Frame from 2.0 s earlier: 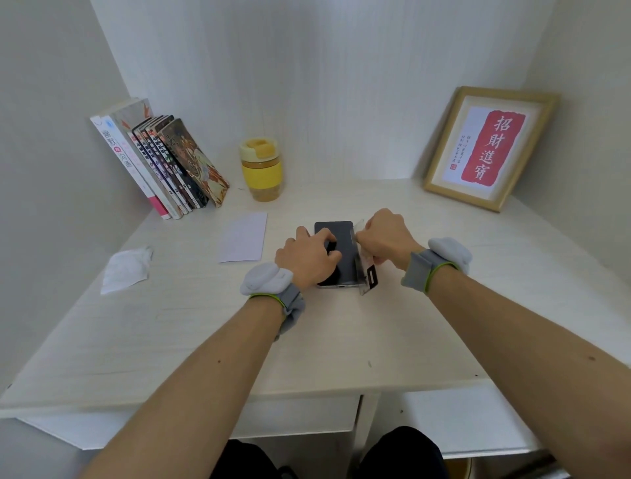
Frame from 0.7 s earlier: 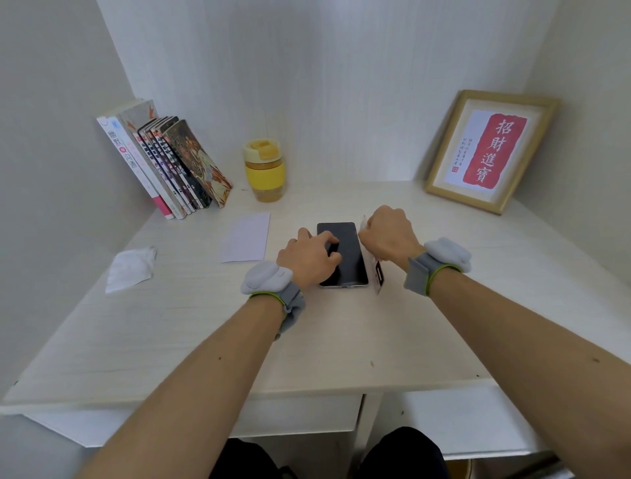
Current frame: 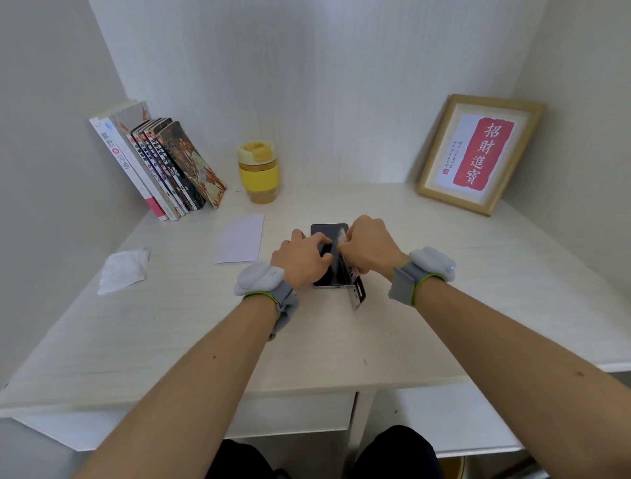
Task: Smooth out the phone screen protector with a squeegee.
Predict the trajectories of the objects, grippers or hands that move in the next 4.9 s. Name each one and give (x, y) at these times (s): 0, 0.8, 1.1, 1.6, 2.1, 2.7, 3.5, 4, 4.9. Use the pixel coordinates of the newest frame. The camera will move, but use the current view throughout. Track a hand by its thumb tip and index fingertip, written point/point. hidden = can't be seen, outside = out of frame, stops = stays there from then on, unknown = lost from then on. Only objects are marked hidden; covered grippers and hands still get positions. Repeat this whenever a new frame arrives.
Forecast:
clear plastic ruler with black label: (350, 269) (364, 278) (366, 277) (369, 272) (370, 273) (369, 270) (364, 266) (361, 262) (359, 243)
right hand: (348, 243)/(350, 251) (353, 268)/(347, 263) (356, 268)/(349, 263) (358, 262)/(351, 257) (363, 263)/(354, 257) (351, 264)/(352, 264) (352, 263)/(349, 259) (349, 252)/(353, 247) (348, 233)/(354, 230)

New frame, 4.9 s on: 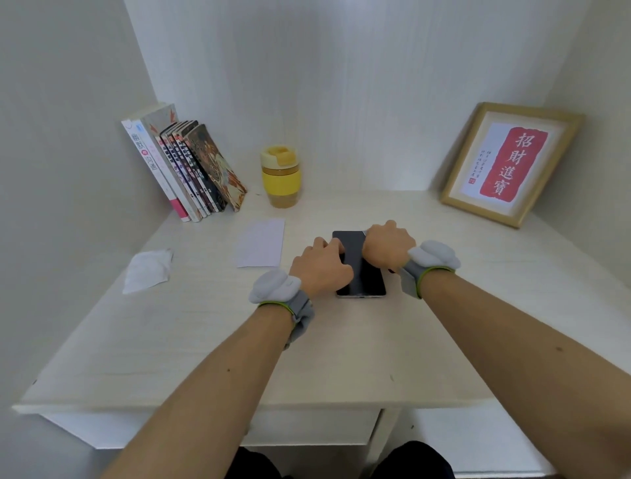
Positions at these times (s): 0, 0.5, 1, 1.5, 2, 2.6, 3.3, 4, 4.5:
clear plastic ruler with black label: (382, 252) (390, 267) (365, 274) (365, 276) (371, 289) (366, 257) (399, 264) (385, 270) (382, 258)
left hand: (341, 267)/(340, 251) (350, 269)/(329, 245) (356, 294)/(329, 256) (352, 294)/(325, 255) (351, 289)/(325, 254) (354, 288)/(330, 254) (354, 278)/(334, 249) (355, 277)/(344, 252) (355, 278)/(344, 254)
right hand: (371, 242)/(376, 238) (371, 250)/(375, 248) (345, 272)/(353, 268) (337, 277)/(353, 274) (341, 280)/(359, 283) (351, 252)/(352, 246) (385, 249)/(387, 251) (372, 255)/(377, 261) (376, 246)/(379, 246)

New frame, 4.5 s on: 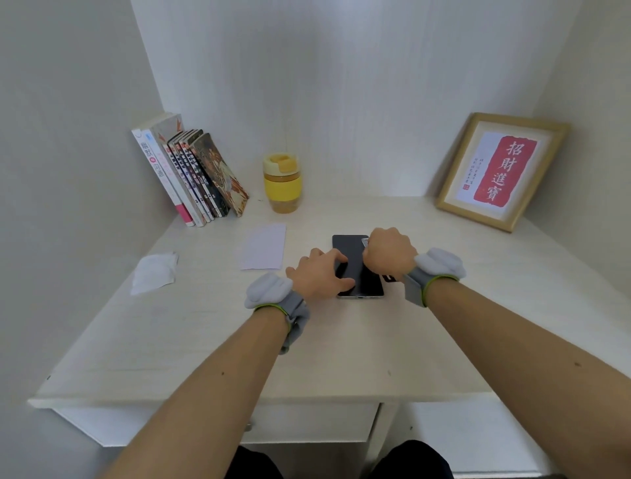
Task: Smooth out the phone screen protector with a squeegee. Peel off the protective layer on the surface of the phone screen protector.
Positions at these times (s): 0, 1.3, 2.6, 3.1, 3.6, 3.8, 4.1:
clear plastic ruler with black label: (380, 260) (372, 236) (408, 267) (416, 265) (423, 266) (421, 266) (427, 265)
left hand: (353, 279)/(343, 257) (323, 234)/(328, 236) (357, 279)/(362, 271) (356, 280)/(361, 272) (365, 286)/(361, 274) (370, 289)/(362, 275) (371, 290)/(361, 274)
right hand: (374, 249)/(377, 249) (388, 233)/(410, 230) (392, 268)/(392, 263) (397, 268)/(397, 264) (406, 269)/(405, 264) stops

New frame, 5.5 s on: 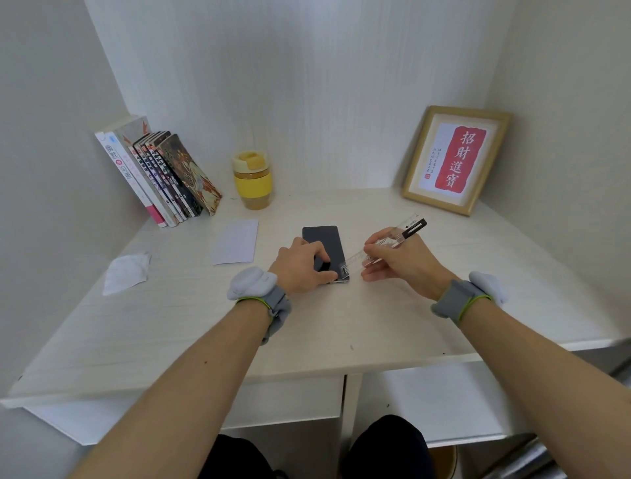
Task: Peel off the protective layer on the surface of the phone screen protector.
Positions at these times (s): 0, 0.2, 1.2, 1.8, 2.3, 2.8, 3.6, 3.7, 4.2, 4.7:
clear plastic ruler with black label: (383, 246) (390, 247) (354, 257) (355, 258) (355, 258) (356, 257) (367, 259) stops
left hand: (337, 274)/(327, 262) (342, 274)/(327, 262) (337, 274)/(321, 251) stops
right hand: (366, 251)/(365, 246) (375, 243)/(373, 245) (333, 262)/(349, 262) (331, 264)/(347, 261) (332, 262)/(347, 262) (332, 261)/(348, 263) (337, 271)/(351, 274) (337, 274)/(351, 274) (337, 274)/(348, 269) (336, 272)/(348, 269)

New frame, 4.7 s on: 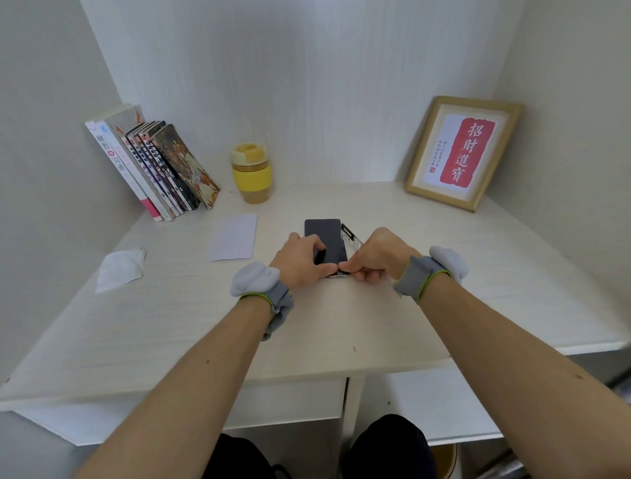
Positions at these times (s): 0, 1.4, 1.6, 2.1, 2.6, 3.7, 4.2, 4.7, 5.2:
clear plastic ruler with black label: (367, 255) (374, 235) (371, 241) (377, 237) (381, 232) (367, 240) (361, 248) (352, 274) (344, 261)
right hand: (338, 270)/(350, 266) (360, 234)/(367, 234) (359, 241)/(367, 239) (366, 236)/(373, 234) (372, 233)/(377, 230) (355, 237)/(362, 242) (347, 250)/(338, 247) (364, 284)/(339, 261) (352, 275)/(344, 266)

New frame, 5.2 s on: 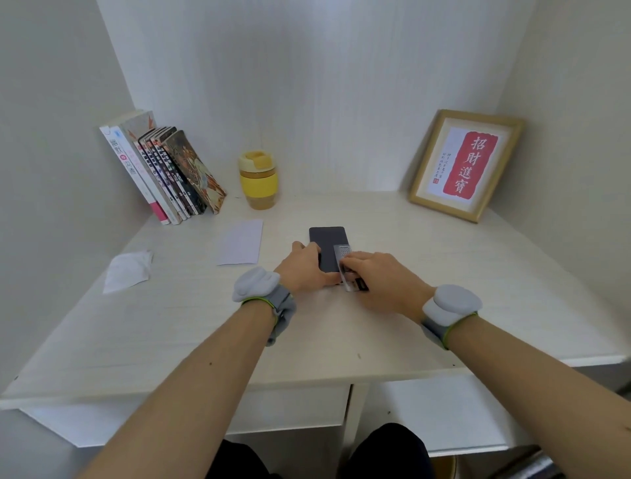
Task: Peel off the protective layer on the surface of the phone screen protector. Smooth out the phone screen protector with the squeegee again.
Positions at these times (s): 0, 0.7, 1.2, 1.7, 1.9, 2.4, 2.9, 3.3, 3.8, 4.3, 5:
clear plastic ruler with black label: (349, 269) (351, 269) (347, 262) (342, 243) (344, 246) (343, 243) (374, 250) (374, 264) (375, 261) hidden hidden
left hand: (344, 275)/(321, 255) (343, 275)/(321, 254) (343, 276)/(322, 254) (342, 275)/(322, 253) (342, 275)/(322, 254) (343, 275)/(320, 253) (333, 267)/(314, 246) (311, 265)/(309, 256) (308, 256)/(312, 259) (306, 256)/(309, 262) (314, 258)/(307, 242)
right hand: (357, 283)/(348, 273) (359, 280)/(348, 270) (357, 272)/(344, 261) (353, 255)/(342, 243) (354, 259)/(342, 245) (354, 253)/(341, 240) (389, 255)/(364, 235) (391, 268)/(363, 248) (368, 252)/(369, 255) (336, 248)/(362, 268) (369, 247)/(367, 235)

